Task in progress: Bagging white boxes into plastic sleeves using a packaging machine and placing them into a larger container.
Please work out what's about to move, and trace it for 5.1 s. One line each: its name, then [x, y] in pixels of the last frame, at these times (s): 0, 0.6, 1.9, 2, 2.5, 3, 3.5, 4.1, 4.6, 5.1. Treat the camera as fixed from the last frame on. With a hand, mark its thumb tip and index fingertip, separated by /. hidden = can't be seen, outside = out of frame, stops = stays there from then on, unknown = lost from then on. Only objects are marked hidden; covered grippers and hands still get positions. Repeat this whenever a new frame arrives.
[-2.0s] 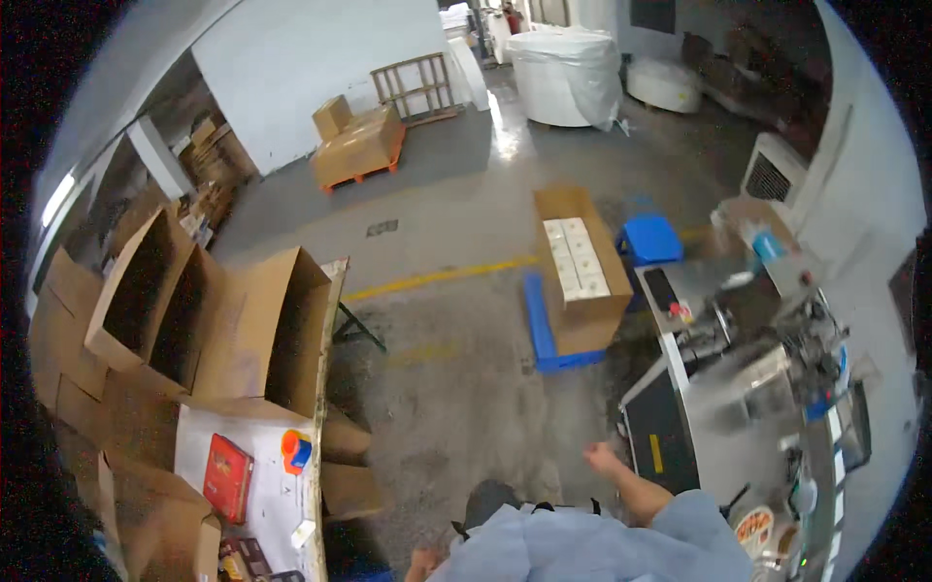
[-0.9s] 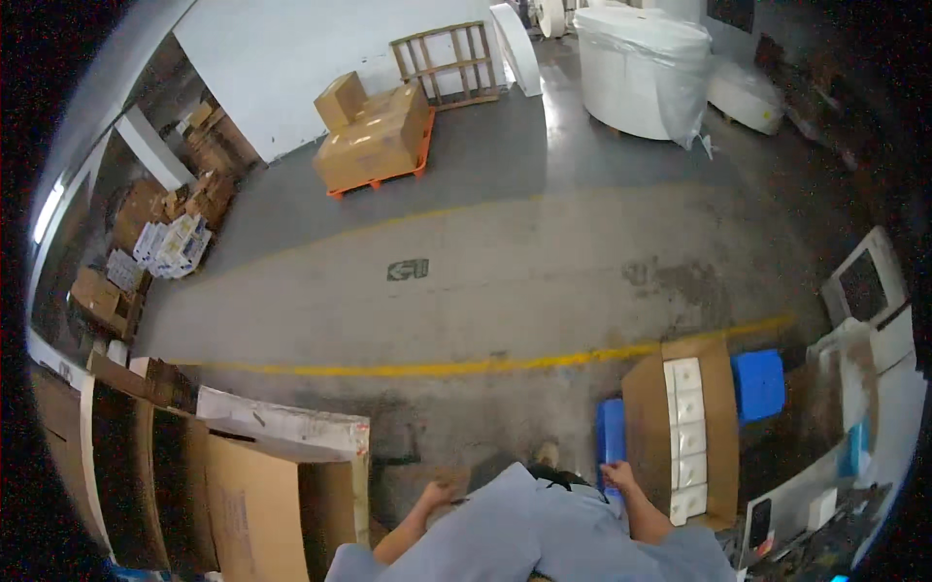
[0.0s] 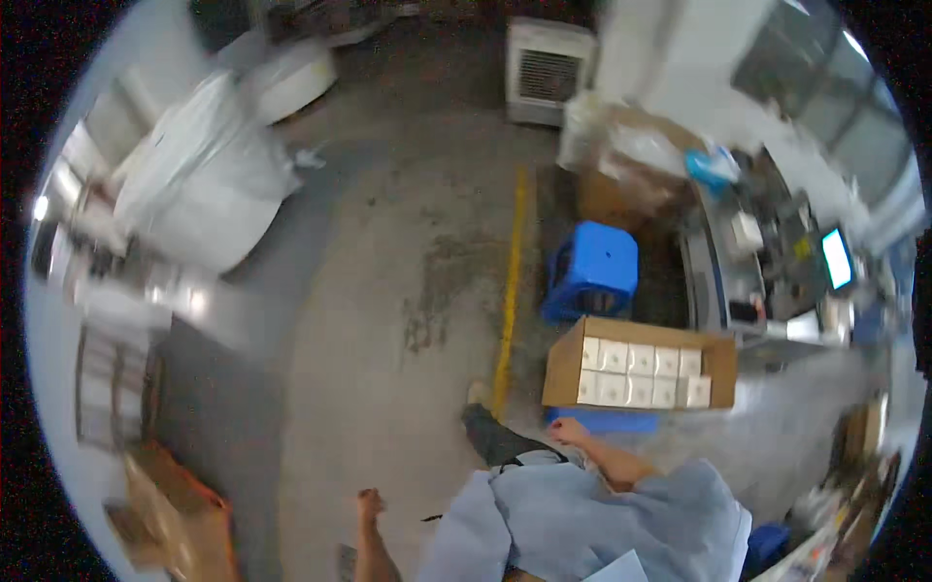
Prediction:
white wrapped pack with gold logo: [746, 230] [746, 230] [746, 230] [746, 230] [748, 235] [742, 241] [734, 238] [718, 359] [683, 386] hidden
left hand: [386, 493]/[382, 493] [415, 342]/[415, 339] [704, 209]/[697, 204] [718, 214]/[711, 207] [753, 232]/[749, 229] [742, 231]/[747, 229] [736, 226]/[738, 236] [731, 237]/[739, 240] [729, 235]/[733, 238] [741, 216]/[741, 219]
right hand: [549, 431]/[554, 434] [546, 329]/[548, 337] [741, 267]/[739, 274] [743, 262]/[741, 269] [757, 244]/[758, 262] [744, 239]/[754, 256] [717, 233]/[732, 226] [719, 357]/[712, 370] [682, 383]/[676, 382] [699, 372]/[690, 373]

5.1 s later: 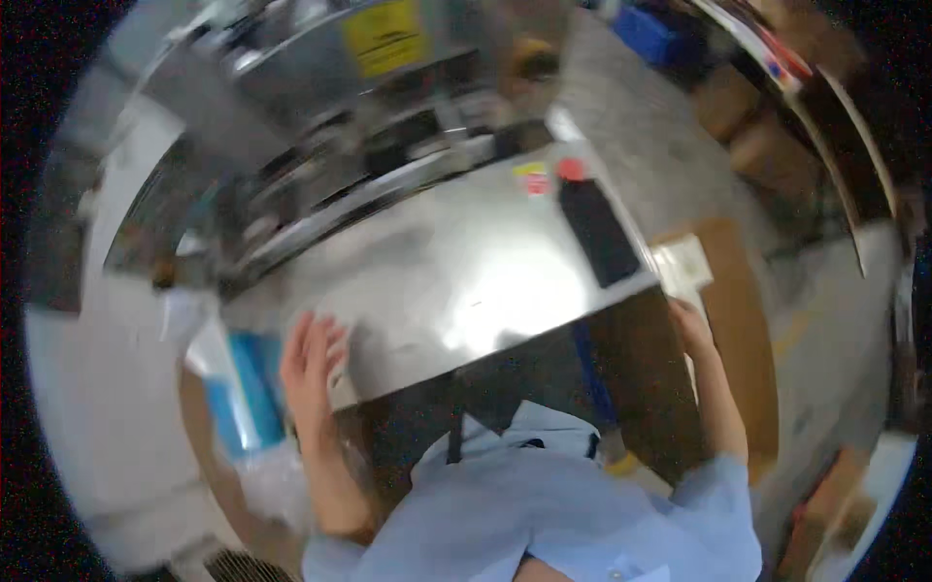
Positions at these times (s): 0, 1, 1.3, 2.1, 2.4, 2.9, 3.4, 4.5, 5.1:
clear plastic sleeve: hidden hidden [252, 361] [306, 339] [422, 408] [448, 429] [461, 423] [352, 213] [364, 250]
left hand: [322, 334]/[316, 315] [222, 465]/[222, 464] [218, 388]/[204, 382] [267, 390]/[264, 378] [413, 429]/[414, 421] [424, 412]/[414, 396] [440, 411]/[441, 402] [294, 186]/[300, 183] [424, 313]/[388, 285]
right hand: [672, 297]/[661, 303] [587, 300]/[583, 282] [570, 298]/[567, 276] [407, 365]/[387, 310] [443, 396]/[449, 384] [472, 408]/[476, 397] [485, 417]/[486, 406] [386, 163]/[392, 160] [371, 201]/[359, 169]

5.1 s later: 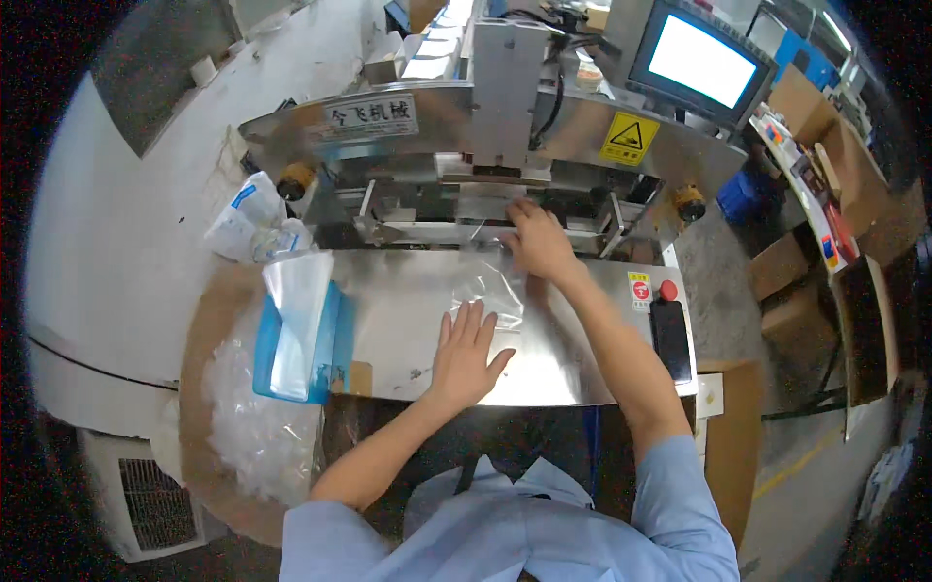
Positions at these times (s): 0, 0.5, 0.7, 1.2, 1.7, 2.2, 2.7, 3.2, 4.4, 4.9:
clear plastic sleeve: [488, 276] [486, 265] [483, 264] [489, 260] [487, 248] hidden hidden hidden hidden hidden
white wrapped pack with gold logo: hidden hidden hidden hidden [488, 264] [488, 264] [495, 284] [540, 359] [690, 424] hidden
left hand: [515, 352]/[496, 316] [522, 346]/[498, 307] [520, 346]/[497, 309] [538, 367]/[526, 322] [530, 446]/[525, 418] [455, 310]/[439, 285] [460, 286]/[463, 283] [529, 365]/[502, 304] [314, 271]/[325, 265] [293, 278]/[280, 272]
right hand: [512, 241]/[514, 210] [505, 240]/[512, 208] [504, 238]/[510, 208] [497, 216]/[512, 201] [518, 243]/[525, 214] [553, 308]/[565, 280] [513, 307]/[537, 264] [574, 375]/[584, 342] [693, 436]/[685, 444] [717, 407]/[718, 399]

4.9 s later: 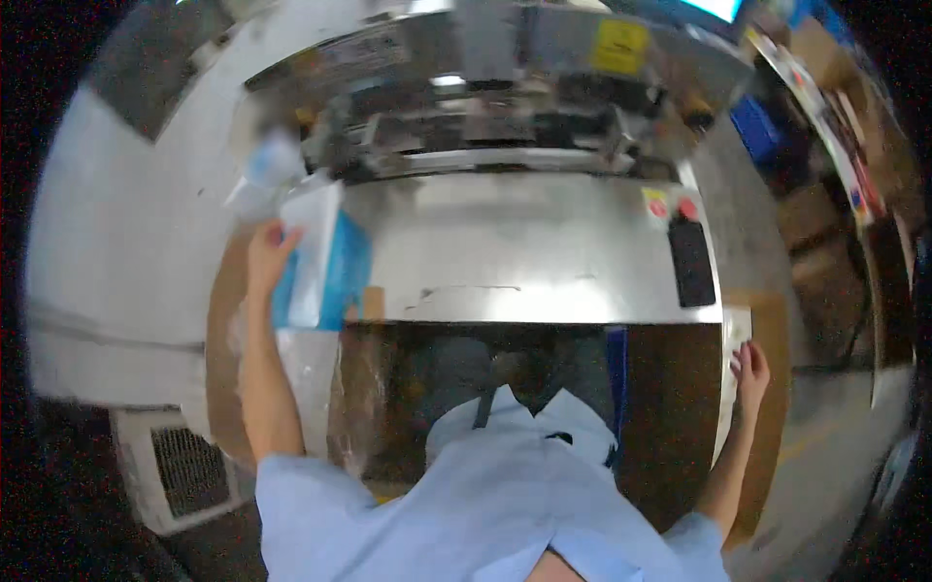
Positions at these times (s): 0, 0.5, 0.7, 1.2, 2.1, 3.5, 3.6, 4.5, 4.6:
clear plastic sleeve: [310, 247] [300, 230] [297, 231] [500, 310] [527, 390] [477, 162] [468, 164] [496, 185] [496, 187]
left hand: [296, 233]/[284, 230] [261, 216]/[262, 216] [268, 207]/[271, 205] [477, 315]/[491, 300] [493, 421]/[494, 417] [463, 133]/[462, 129] [451, 128]/[448, 121] [521, 278]/[504, 251] [521, 278]/[504, 251]
right hand: [749, 350]/[751, 341] [734, 303]/[736, 288] [709, 292]/[713, 272] [520, 306]/[528, 280] [565, 420]/[570, 414] [505, 162]/[508, 136] [504, 163]/[507, 136] [513, 144]/[519, 122] [513, 143]/[519, 120]

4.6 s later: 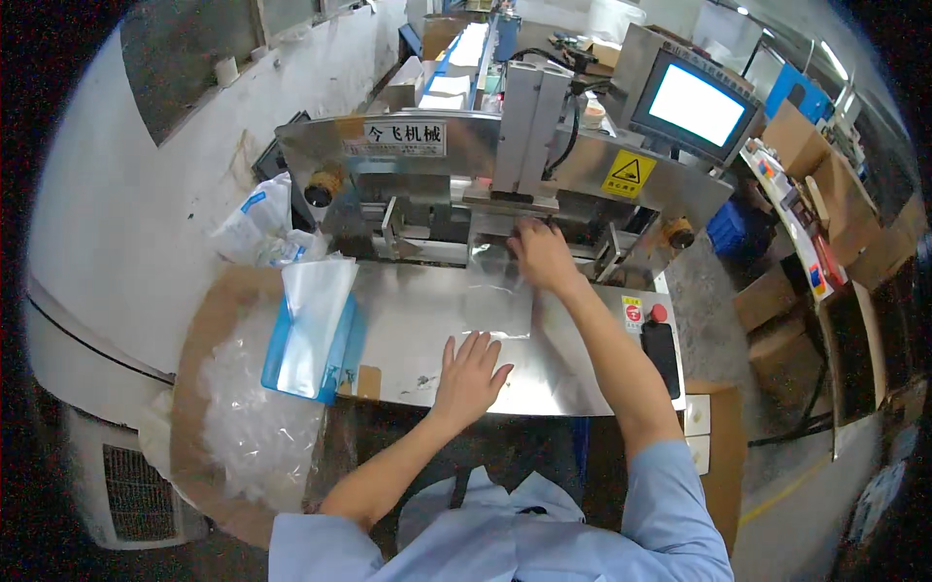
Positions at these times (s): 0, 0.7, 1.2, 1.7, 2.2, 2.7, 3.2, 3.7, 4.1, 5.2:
white wrapped pack with gold logo: hidden [499, 283] [499, 283] [513, 297] [561, 384] [727, 456] [690, 482] [672, 457] hidden hidden
left hand: [512, 370]/[499, 344] [492, 346]/[445, 312] [474, 298]/[443, 278] [482, 313]/[479, 303] [535, 353]/[532, 326] [513, 268]/[498, 266] [514, 260]/[492, 259] [479, 245]/[457, 246] [374, 279]/[378, 267] [311, 247]/[308, 247]
right hand: [518, 244]/[526, 223] [544, 241]/[551, 224] [556, 299]/[556, 284] [524, 333]/[537, 285] [581, 398]/[581, 371] [730, 470]/[728, 465] [695, 492]/[688, 488] [667, 471]/[651, 478] [670, 462]/[672, 455] [677, 371]/[690, 347]

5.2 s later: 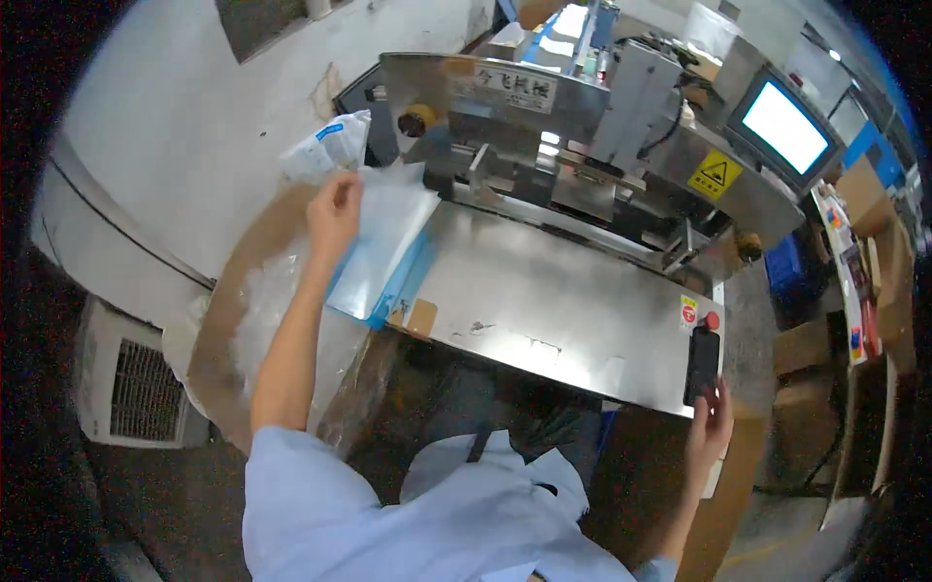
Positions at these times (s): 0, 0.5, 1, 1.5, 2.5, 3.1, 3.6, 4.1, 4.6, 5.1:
clear plastic sleeve: [382, 218] [551, 398] [558, 406] [551, 406] [553, 253] [559, 248] [560, 249] [566, 238] hidden hidden
left hand: [362, 188]/[360, 186] [535, 395]/[534, 389] [545, 415]/[561, 398] [518, 392]/[515, 388] [555, 209]/[552, 199] [573, 342]/[563, 303] [565, 335]/[556, 297] [555, 319]/[529, 274] [553, 287]/[517, 251] [556, 254]/[546, 242]
right hand: [706, 400]/[724, 379] [579, 393]/[591, 388] [569, 422]/[583, 416] [596, 428]/[601, 423] [576, 235]/[587, 211] [577, 230]/[592, 202] [582, 215]/[597, 198] [593, 219]/[603, 198] [606, 286]/[615, 273] [587, 269]/[599, 250]

